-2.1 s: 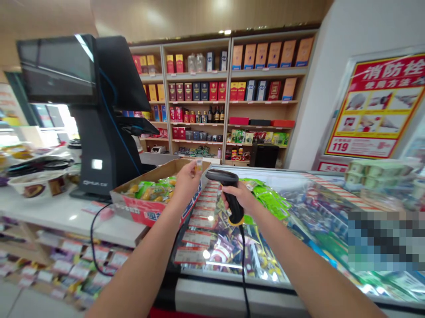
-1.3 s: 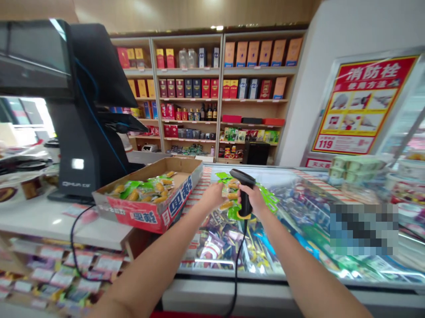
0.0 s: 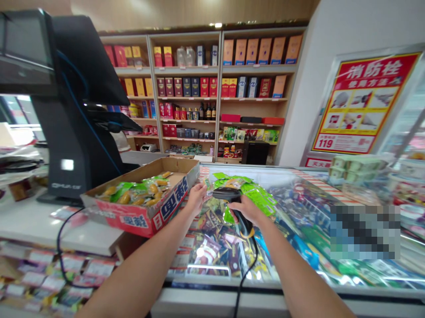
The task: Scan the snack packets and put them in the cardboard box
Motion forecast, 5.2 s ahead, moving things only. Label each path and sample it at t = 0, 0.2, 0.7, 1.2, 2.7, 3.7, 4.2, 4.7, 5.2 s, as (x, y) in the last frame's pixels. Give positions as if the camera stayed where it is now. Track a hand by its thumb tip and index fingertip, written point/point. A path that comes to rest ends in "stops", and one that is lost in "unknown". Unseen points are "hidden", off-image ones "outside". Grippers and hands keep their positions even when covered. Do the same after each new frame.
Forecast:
black handheld barcode scanner: (234, 205) (235, 204) (225, 198) (189, 192) (246, 189) (240, 192) (239, 192) (234, 199) (232, 200)
clear packet with yellow snack: (207, 191) (207, 191) (195, 166) hidden hidden hidden hidden hidden hidden
clear packet with yellow snack: hidden hidden hidden hidden (217, 198) (201, 191) (199, 191) (204, 185) (205, 184)
clear packet with yellow snack: hidden hidden hidden hidden (216, 215) (206, 235) (200, 249) stops
left hand: (211, 184)/(206, 188) (211, 184)/(205, 188) (199, 169)/(196, 168) (154, 165)/(150, 149) (213, 200)/(213, 196) (199, 183)/(195, 188) (194, 184)/(199, 184) (212, 187)/(205, 180) (212, 188)/(208, 182)
right hand: (228, 206)/(232, 212) (228, 206)/(233, 212) (217, 197)/(217, 200) (181, 192)/(186, 197) (238, 187)/(241, 194) (233, 190)/(236, 198) (232, 191)/(235, 198) (228, 197)/(226, 198) (226, 199)/(225, 203)

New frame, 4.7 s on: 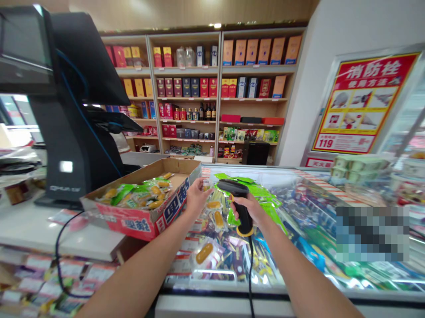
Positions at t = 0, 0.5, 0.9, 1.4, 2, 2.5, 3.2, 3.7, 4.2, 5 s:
black handheld barcode scanner: (238, 201) (236, 202) (235, 201) (197, 187) (241, 193) (242, 196) (236, 201) (232, 199) (201, 190) (239, 197)
clear packet with yellow snack: hidden hidden hidden hidden (203, 198) (210, 188) (210, 189) (204, 177) hidden hidden
left hand: (215, 188)/(208, 182) (215, 190)/(211, 184) (213, 189)/(211, 181) (147, 163)/(145, 149) (200, 213)/(205, 204) (215, 197)/(210, 192) (217, 194)/(207, 191) (206, 182)/(201, 179) (157, 166)/(151, 150) (207, 205)/(206, 201)
right hand: (232, 199)/(230, 200) (230, 201)/(230, 205) (230, 201)/(227, 201) (188, 187)/(188, 190) (234, 190)/(235, 192) (236, 193)/(235, 195) (230, 199)/(229, 203) (224, 196)/(224, 198) (192, 190)/(194, 192) (233, 194)/(233, 198)

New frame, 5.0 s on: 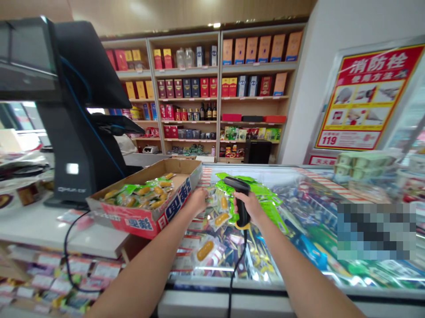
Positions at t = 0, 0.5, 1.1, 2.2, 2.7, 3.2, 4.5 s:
black handheld barcode scanner: (240, 195) (237, 199) (236, 201) (229, 186) (243, 193) (240, 194) (237, 203)
clear packet with yellow snack: hidden hidden hidden hidden hidden (214, 192) (206, 186)
left hand: (208, 203)/(208, 200) (217, 194)/(212, 192) (216, 194)/(212, 192) (198, 177)/(204, 170) unknown
right hand: (233, 192)/(234, 196) (230, 197)/(229, 201) (229, 198)/(229, 202) (222, 185)/(223, 188) (235, 190)/(239, 197) (232, 194)/(235, 198) (230, 203)/(232, 209)

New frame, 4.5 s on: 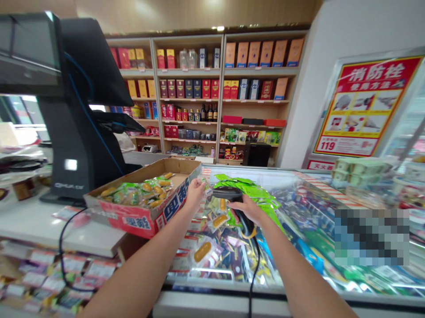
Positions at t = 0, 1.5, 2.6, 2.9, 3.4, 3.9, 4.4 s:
black handheld barcode scanner: (235, 205) (245, 198) (240, 205) (239, 204) (197, 186) (235, 193) (240, 199)
clear packet with yellow snack: (219, 221) (218, 208) (213, 191) (211, 186) hidden hidden hidden
left hand: (208, 181)/(204, 183) (221, 213)/(219, 209) (218, 198)/(216, 185) (215, 194)/(215, 183) (152, 167)/(152, 149) (206, 184)/(208, 172) (220, 205)/(219, 201)
right hand: (228, 205)/(230, 211) (238, 195)/(237, 198) (232, 204)/(232, 207) (232, 203)/(231, 205) (189, 187)/(191, 189) (227, 191)/(230, 194) (234, 197)/(236, 202)

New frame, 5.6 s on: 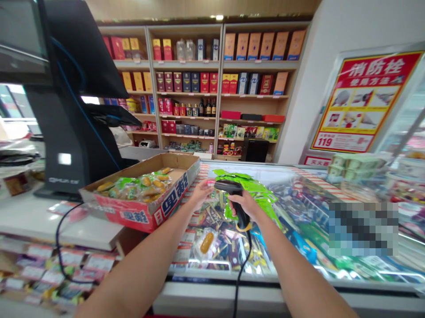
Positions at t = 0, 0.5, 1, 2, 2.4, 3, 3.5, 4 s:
black handheld barcode scanner: (235, 199) (235, 197) (197, 184) (240, 196) (235, 202) (234, 205) (234, 204) (198, 188)
clear packet with yellow snack: (207, 242) (207, 242) (207, 242) (204, 199) (203, 187) (207, 184) (202, 177) hidden
left hand: (217, 189)/(215, 181) (218, 187)/(217, 178) (151, 158)/(154, 146) unknown
right hand: (227, 197)/(231, 205) (227, 196)/(228, 198) (188, 183)/(190, 186) (234, 194)/(234, 196) (229, 201)/(230, 203) (227, 205)/(232, 214) (227, 204)/(227, 206) (190, 187)/(193, 191)

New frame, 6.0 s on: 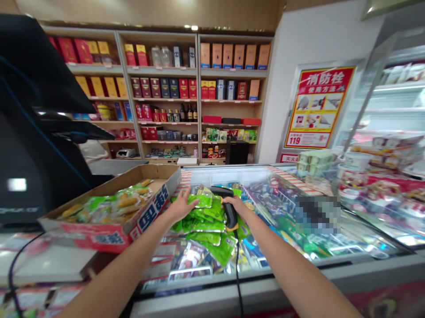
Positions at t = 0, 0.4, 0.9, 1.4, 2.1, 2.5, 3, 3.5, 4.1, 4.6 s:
black handheld barcode scanner: (227, 202) (242, 192) (232, 199) (229, 186) (225, 196) (224, 197) (223, 200) (218, 195) (203, 194) (217, 194)
pile of green snack packets: (207, 224) (202, 218) (198, 218) (202, 221) stops
green snack packet: hidden hidden hidden (203, 196) (196, 195) (195, 193) (195, 194) (189, 184) (97, 207) (97, 207)
left hand: (199, 201)/(190, 190) (240, 268)/(232, 221) (228, 236)/(227, 217) (198, 191)/(196, 188) (195, 194)/(190, 189) (194, 190)/(190, 188) (194, 191)/(190, 189) (182, 182)/(181, 179) (131, 177)/(121, 160) (187, 199)/(184, 197)
right hand: (224, 201)/(223, 204) (238, 190)/(238, 194) (228, 196)/(227, 199) (227, 184)/(223, 186) (219, 196)/(219, 196) (217, 198)/(220, 201) (217, 201)/(220, 204) (211, 195)/(212, 196) (196, 194)/(198, 196) (211, 195)/(212, 197)

